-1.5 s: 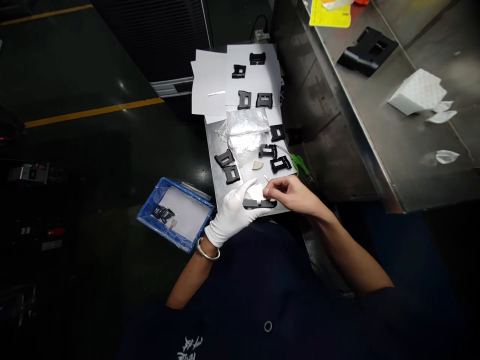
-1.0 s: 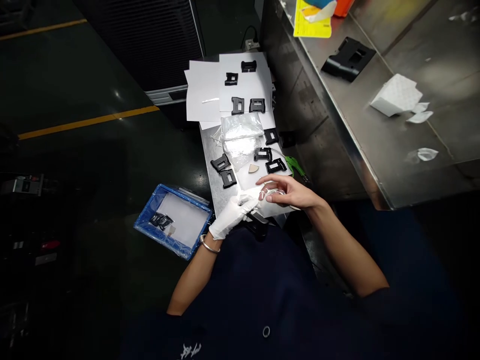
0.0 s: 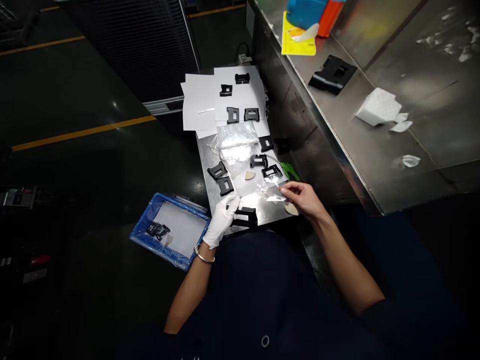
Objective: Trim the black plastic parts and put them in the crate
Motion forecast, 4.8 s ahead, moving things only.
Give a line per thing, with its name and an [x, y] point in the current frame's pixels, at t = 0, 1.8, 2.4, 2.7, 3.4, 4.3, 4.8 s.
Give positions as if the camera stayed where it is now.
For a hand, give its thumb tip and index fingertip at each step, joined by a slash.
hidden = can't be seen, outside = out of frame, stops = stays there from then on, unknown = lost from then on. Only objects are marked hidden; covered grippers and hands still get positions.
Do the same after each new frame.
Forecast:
black plastic part: [244, 215] [248, 199] [249, 200] [253, 198] [252, 201] [247, 201] [248, 199]
left hand: [238, 197]/[242, 199] [254, 196]/[249, 191] [256, 197]/[252, 193] [260, 200]/[257, 195] [260, 204]/[257, 195] [250, 201]/[243, 197] [233, 199]/[237, 195]
right hand: [278, 191]/[281, 193] [257, 203]/[261, 205] [257, 206]/[261, 206] [253, 212]/[257, 213] [255, 213]/[258, 213] [266, 198]/[270, 206] [263, 201]/[268, 206]

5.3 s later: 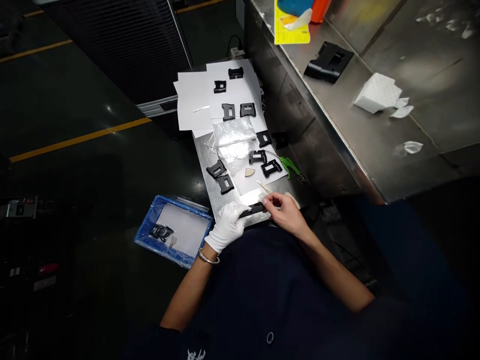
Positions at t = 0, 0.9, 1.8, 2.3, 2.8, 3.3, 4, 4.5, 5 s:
clear plastic film: hidden [258, 174] [261, 187] [261, 190] hidden hidden hidden hidden hidden
left hand: [250, 216]/[251, 211] [249, 208]/[247, 204] [244, 214]/[237, 213] [248, 211]/[243, 210] [261, 216]/[261, 211] unknown
right hand: [262, 199]/[264, 206] [261, 193]/[264, 199] [268, 183]/[273, 191] [264, 187]/[268, 195] [271, 195]/[275, 201] [266, 205]/[265, 205] [261, 205]/[262, 204] [263, 201]/[265, 205] [260, 214]/[260, 219]

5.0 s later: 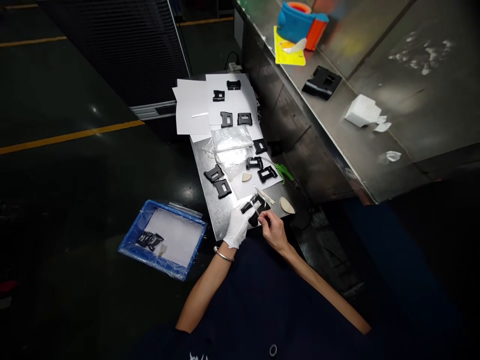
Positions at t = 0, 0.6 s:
black plastic part: [255, 208] [229, 209]
left hand: [256, 205]/[257, 202] [232, 219]/[231, 212]
right hand: [261, 217]/[261, 222] [230, 217]/[230, 220]

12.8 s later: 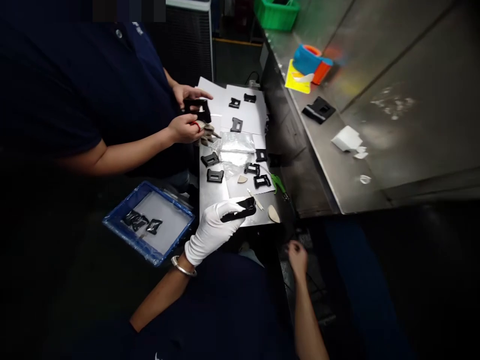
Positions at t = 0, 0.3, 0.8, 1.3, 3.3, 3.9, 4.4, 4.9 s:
black plastic part: [239, 210] [217, 203] [227, 192] [249, 192] [261, 202] [255, 203] [259, 208] [239, 199]
cream-handled trimming knife: [255, 199] [249, 197] [260, 196] [280, 176] [274, 207] [269, 206] [273, 204] [273, 197]
left hand: [245, 216]/[245, 213] [225, 202]/[225, 198] [235, 192]/[232, 187] [256, 193]/[255, 189] unknown
right hand: [283, 231]/[286, 229] [250, 201]/[253, 197] [259, 198]/[258, 199] [270, 190]/[267, 190] [259, 186]/[268, 198] [255, 191]/[262, 204] [260, 191]/[263, 203] [259, 204]/[262, 209]

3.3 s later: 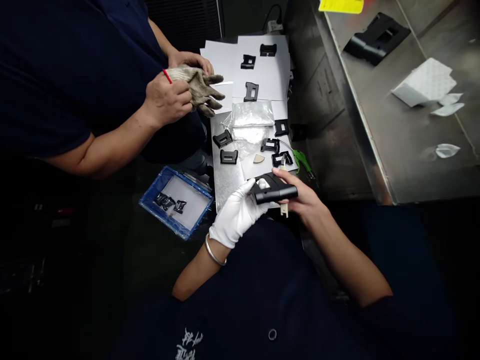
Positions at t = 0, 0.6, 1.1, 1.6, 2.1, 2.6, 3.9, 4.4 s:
black plastic part: [274, 189] [267, 189] [272, 196] [247, 186] [249, 187] [256, 189] [225, 165] [231, 162]
cream-handled trimming knife: [284, 203] [277, 202] [284, 199] [282, 192] [281, 192] [296, 179] [223, 97] [222, 136]
right hand: [271, 170]/[284, 182] [267, 175]/[277, 189] [273, 176]/[277, 189] [271, 192]/[275, 197] [262, 191]/[272, 197] [272, 176]/[282, 185] [258, 163]/[254, 163] [246, 175]/[252, 180]

